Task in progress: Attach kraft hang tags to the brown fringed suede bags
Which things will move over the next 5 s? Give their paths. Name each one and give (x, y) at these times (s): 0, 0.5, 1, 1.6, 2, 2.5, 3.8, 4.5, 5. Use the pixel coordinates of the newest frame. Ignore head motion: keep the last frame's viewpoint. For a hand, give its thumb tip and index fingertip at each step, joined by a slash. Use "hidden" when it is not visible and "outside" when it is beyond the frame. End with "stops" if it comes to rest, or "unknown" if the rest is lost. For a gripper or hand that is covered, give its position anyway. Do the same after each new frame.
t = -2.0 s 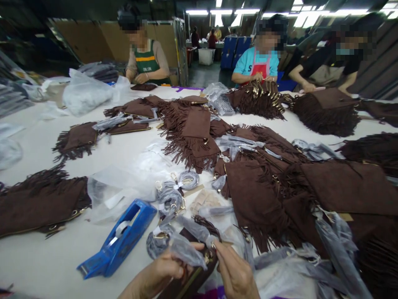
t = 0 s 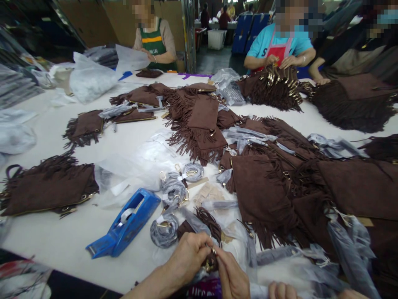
brown fringed suede bag: (190, 283) (187, 287) (160, 277) (155, 276) (154, 275) (151, 275) (155, 270) (192, 234) (197, 244)
right hand: (219, 264)/(213, 250) (220, 263)/(213, 249) (219, 260)/(213, 248) (219, 261)/(211, 249) (217, 257)/(208, 253) (217, 258)/(211, 257) (217, 258)/(211, 251) (234, 247)/(230, 238) unknown

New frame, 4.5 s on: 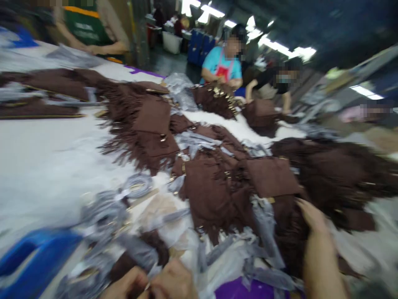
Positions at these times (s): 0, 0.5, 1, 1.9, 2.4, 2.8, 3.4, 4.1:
brown fringed suede bag: (127, 270) (136, 279) (145, 288) outside outside outside outside outside

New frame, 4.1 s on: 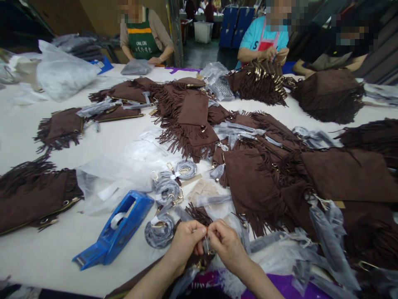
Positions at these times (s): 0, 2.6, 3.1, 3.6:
right hand: (210, 231)/(210, 240) outside unknown

